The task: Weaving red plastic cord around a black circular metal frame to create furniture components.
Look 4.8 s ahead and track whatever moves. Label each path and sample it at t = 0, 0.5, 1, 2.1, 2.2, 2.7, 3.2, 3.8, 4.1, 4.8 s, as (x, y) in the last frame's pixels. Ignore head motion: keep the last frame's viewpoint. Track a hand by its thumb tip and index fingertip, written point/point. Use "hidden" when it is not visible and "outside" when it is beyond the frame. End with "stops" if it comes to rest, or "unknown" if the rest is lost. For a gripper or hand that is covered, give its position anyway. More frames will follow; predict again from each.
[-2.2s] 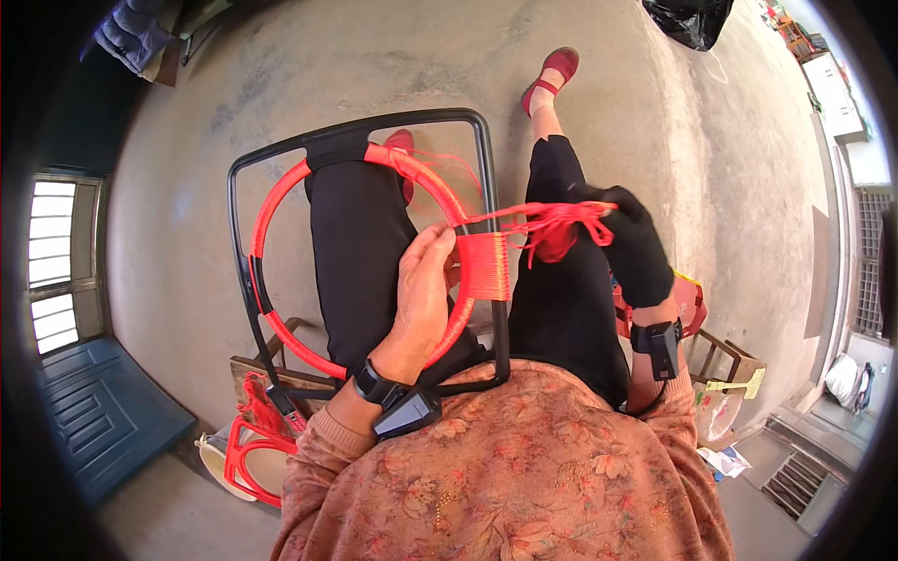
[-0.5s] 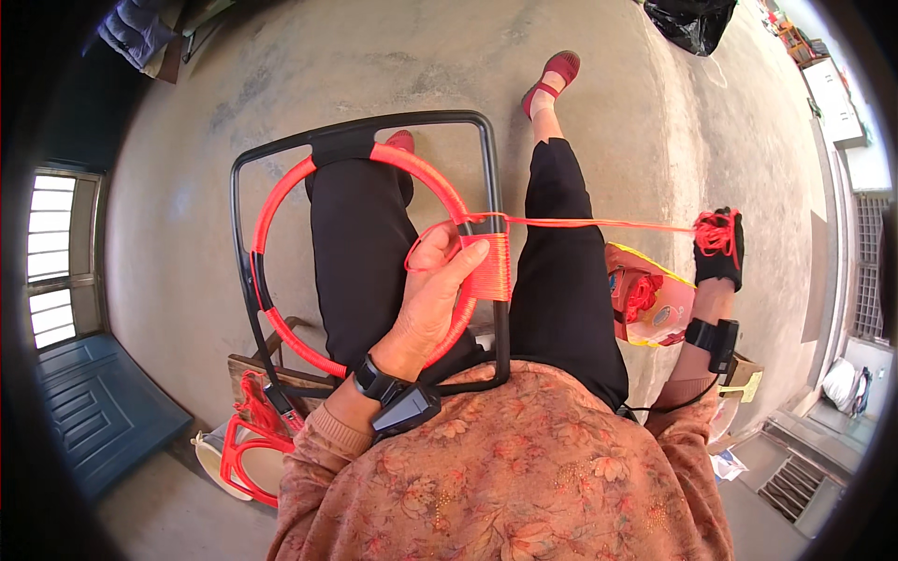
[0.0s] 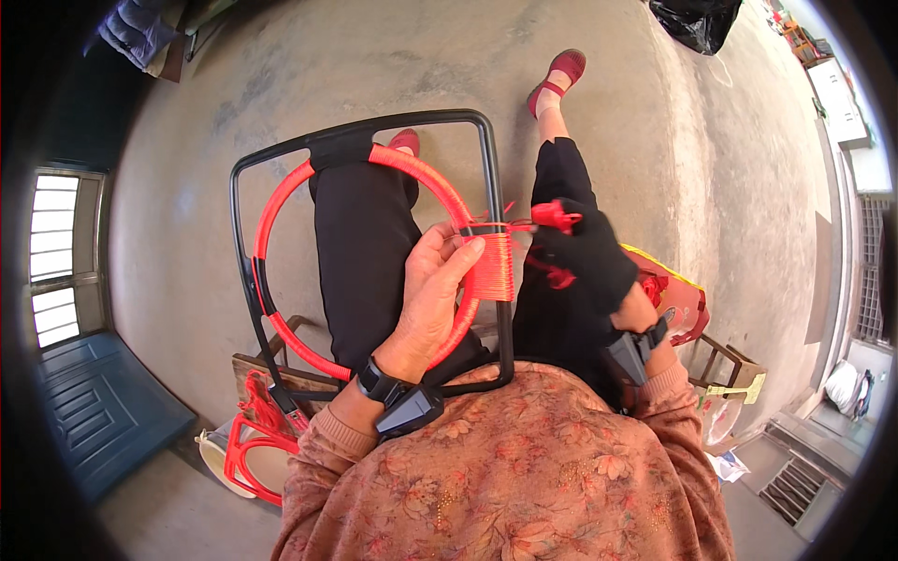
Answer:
black metal frame with red-wrapped ring: (368, 261) (364, 260) (363, 260) (347, 262) (352, 264) stops
bundle of red plastic cord: (554, 231) (576, 236) (635, 226) (744, 266) (746, 263) (514, 290) (469, 228) (764, 216) (648, 222) (547, 225)
left hand: (476, 240)/(476, 220) (469, 238)/(471, 232) (468, 236)/(471, 235) (450, 243)/(463, 233) (453, 245)/(467, 237) (460, 253)/(468, 243) (444, 256)/(429, 232) (441, 237)/(430, 214) (440, 234)/(445, 231) (451, 235)/(473, 234)
right hand: (540, 227)/(537, 215) (568, 232)/(562, 206) (610, 212)/(607, 191) (761, 255)/(755, 245) (762, 243)/(750, 227) (491, 271)/(483, 225) (474, 243)/(466, 209) (776, 206)/(771, 203) (648, 206)/(637, 207) (538, 194)/(532, 211)

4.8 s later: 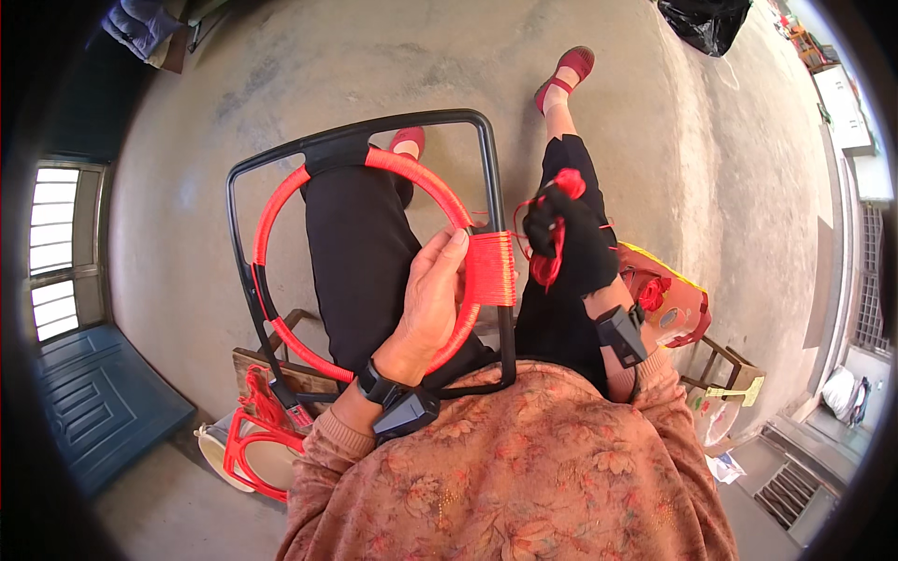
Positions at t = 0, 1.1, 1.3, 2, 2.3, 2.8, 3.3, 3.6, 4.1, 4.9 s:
bundle of red plastic cord: (557, 224) (693, 233) (747, 252) (757, 260) (773, 264) (758, 231) (614, 223) (609, 207) (698, 187) (645, 226)
left hand: (462, 232)/(484, 232) (515, 214)/(514, 202) (576, 246)/(580, 205) (433, 115)/(439, 140) (386, 107)/(399, 130) (503, 149)/(497, 131) (615, 247)/(612, 230) (586, 203)/(592, 201) (604, 254)/(606, 261) (576, 222)/(588, 231)
right hand: (548, 193)/(542, 211) (689, 209)/(662, 208) (760, 217)/(726, 209) (770, 269)/(763, 262) (787, 286)/(781, 277) (796, 207)/(777, 198) (612, 237)/(599, 199) (625, 227)/(617, 195) (706, 182)/(676, 169) (659, 233)/(641, 223)

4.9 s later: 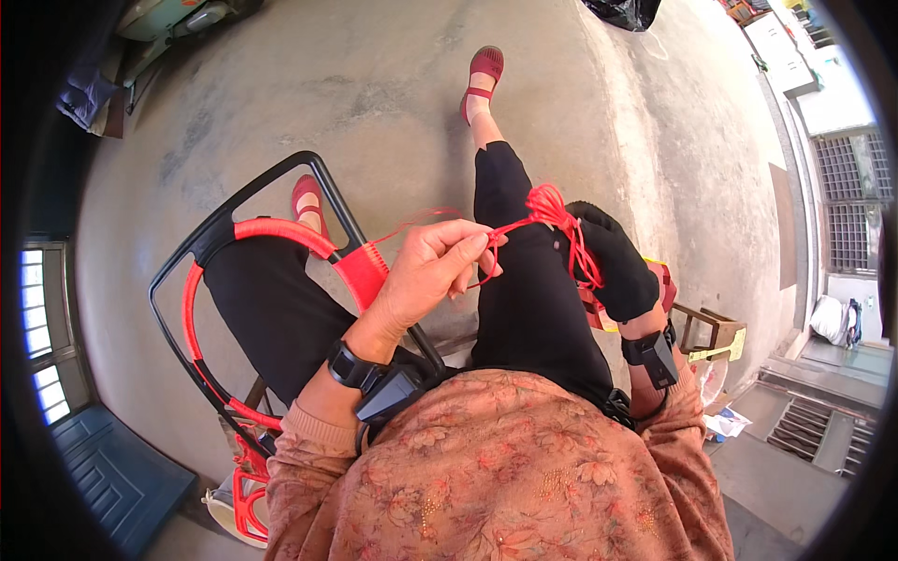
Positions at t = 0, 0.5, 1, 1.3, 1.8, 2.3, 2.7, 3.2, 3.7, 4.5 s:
bundle of red plastic cord: (558, 222) (574, 210) (614, 232) (632, 237) (643, 261) (573, 254) (559, 255) (534, 253) (560, 254) (547, 226)
left hand: (481, 236)/(497, 241) (458, 221)/(463, 210) (438, 210)/(445, 194) (471, 254)/(478, 248) (476, 290)/(467, 285) (484, 254)/(483, 245) (507, 267)/(509, 255) (515, 271)/(510, 267) (445, 201)/(440, 206) (538, 304)/(533, 224)
right hand: (576, 225)/(557, 217) (585, 216)/(572, 198) (617, 211)/(596, 217) (623, 223)/(609, 231) (632, 267)/(636, 257) (565, 266)/(565, 257) (551, 270)/(546, 255) (527, 275)/(521, 249) (556, 269)/(559, 250) (558, 217)/(530, 211)

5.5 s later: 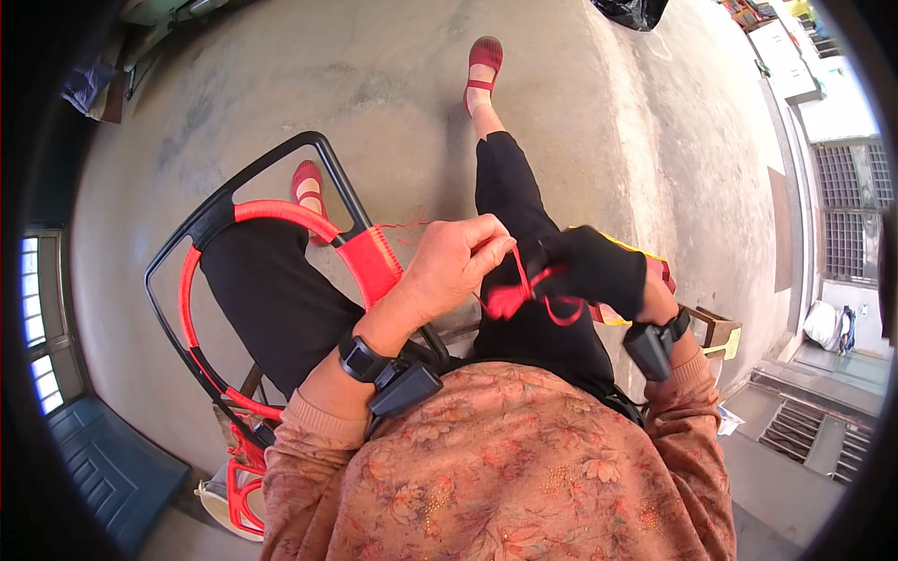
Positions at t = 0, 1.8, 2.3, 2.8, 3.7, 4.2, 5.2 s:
black metal frame with red-wrapped ring: (281, 299) (281, 299) (281, 299) (281, 299) (281, 299) (281, 299) (309, 304)
bundle of red plastic cord: (525, 293) (518, 255) (515, 242) (519, 224) (525, 304) (526, 288) (581, 160)
left hand: (509, 248)/(502, 250) (512, 242)/(512, 260) (504, 235)/(503, 244) (517, 262)/(513, 267) (511, 252)/(505, 256) (505, 245)/(501, 247) (399, 262)/(374, 239)
right hand: (543, 281)/(536, 265) (535, 255)/(532, 243) (535, 244)/(532, 229) (539, 247)/(534, 231) (546, 275)/(541, 264) (546, 303)/(526, 258) (595, 175)/(594, 165)

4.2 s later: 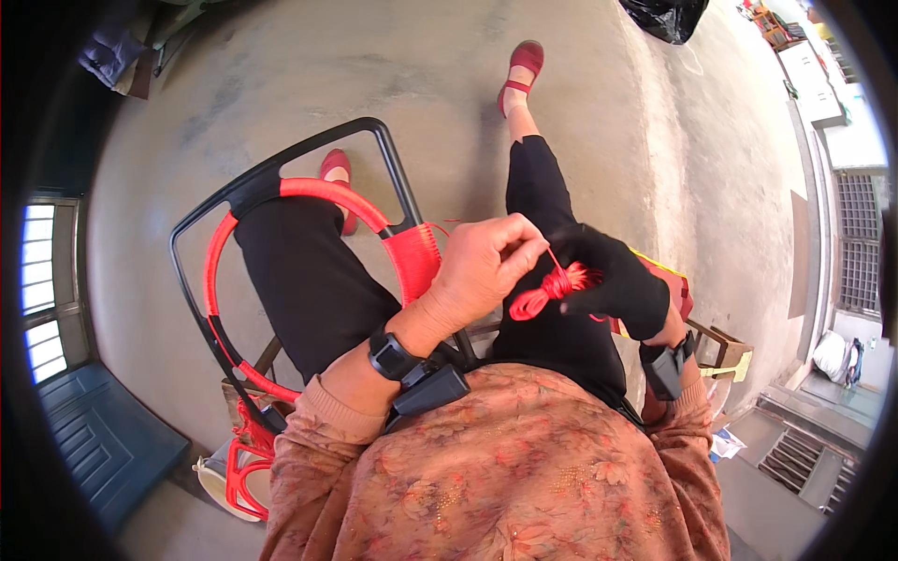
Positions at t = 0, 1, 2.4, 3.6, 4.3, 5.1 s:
black metal frame with red-wrapped ring: (309, 282) (340, 288) (336, 281) (342, 287) (340, 281) (334, 280)
bundle of red plastic cord: (554, 286) (614, 169) (585, 234) (670, 244) (411, 254) (661, 199)
left hand: (538, 243)/(534, 245) (434, 251)/(410, 226) (439, 247)/(444, 229) (465, 270)/(476, 267) (422, 254)/(426, 251) (422, 248)/(431, 248)
right hand: (572, 302)/(556, 258) (626, 184)/(625, 174) (600, 191)/(577, 187) (695, 219)/(684, 218) (472, 255)/(475, 195) (645, 215)/(652, 202)

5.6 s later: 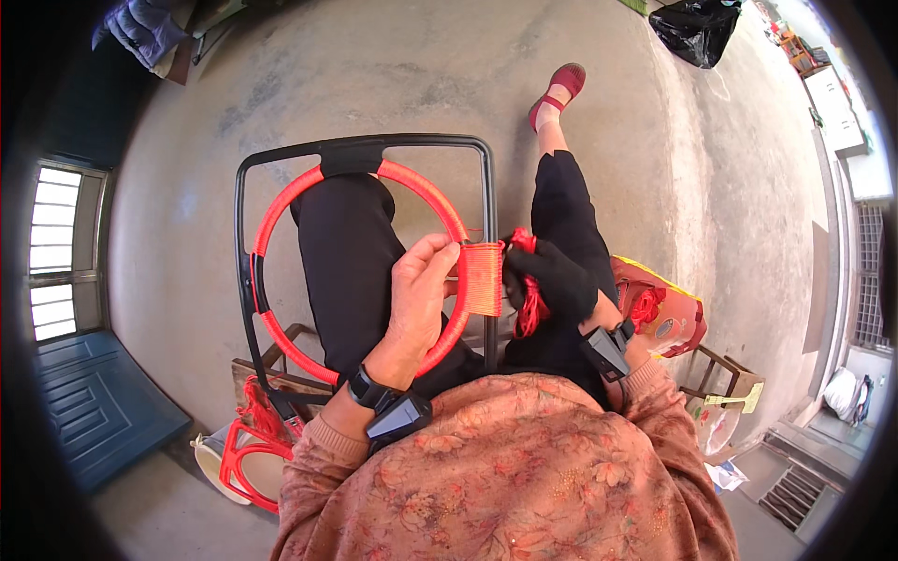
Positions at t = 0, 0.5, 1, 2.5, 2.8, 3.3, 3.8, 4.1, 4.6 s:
bundle of red plastic cord: (528, 280) (544, 255) (524, 270) (427, 232) (527, 220) (587, 254) (554, 274) (682, 259) (520, 321)
left hand: (453, 243)/(463, 245) (478, 261)/(493, 251) (466, 269)/(451, 257) (451, 253)/(454, 237) (453, 253)/(461, 235) (454, 255)/(459, 245) (461, 254)/(465, 258) (457, 247)/(467, 257) (466, 270)/(474, 264)
right hand: (517, 259)/(507, 261) (541, 208)/(537, 225) (496, 249)/(504, 267) (499, 244)/(479, 239) (561, 220)/(540, 211) (594, 217)/(581, 218) (539, 257)/(534, 264) (703, 233)/(692, 224) (498, 299)/(487, 265)

